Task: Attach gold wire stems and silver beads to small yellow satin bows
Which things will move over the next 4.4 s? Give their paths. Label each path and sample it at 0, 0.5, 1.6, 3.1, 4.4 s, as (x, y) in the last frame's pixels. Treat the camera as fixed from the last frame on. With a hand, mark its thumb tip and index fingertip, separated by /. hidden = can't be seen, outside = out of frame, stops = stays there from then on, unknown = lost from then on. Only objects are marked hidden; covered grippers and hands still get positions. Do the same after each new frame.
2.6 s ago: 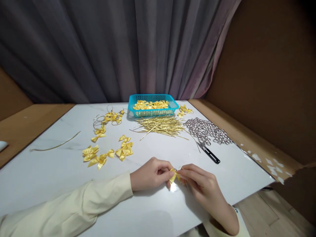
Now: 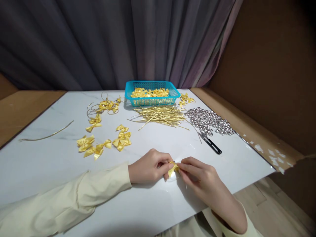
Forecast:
thin gold wire stem: (183, 176) (184, 178) (181, 175) (180, 165) (188, 160)
right hand: (183, 170)/(173, 169) (183, 169)/(174, 170) (181, 169)/(178, 174) (184, 165)/(179, 169) (212, 169)/(208, 162)

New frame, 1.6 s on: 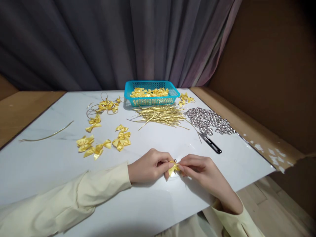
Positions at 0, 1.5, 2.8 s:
thin gold wire stem: (181, 174) (180, 165) (188, 159)
right hand: (181, 168)/(178, 173) (184, 165)/(179, 168) (212, 168)/(208, 161)

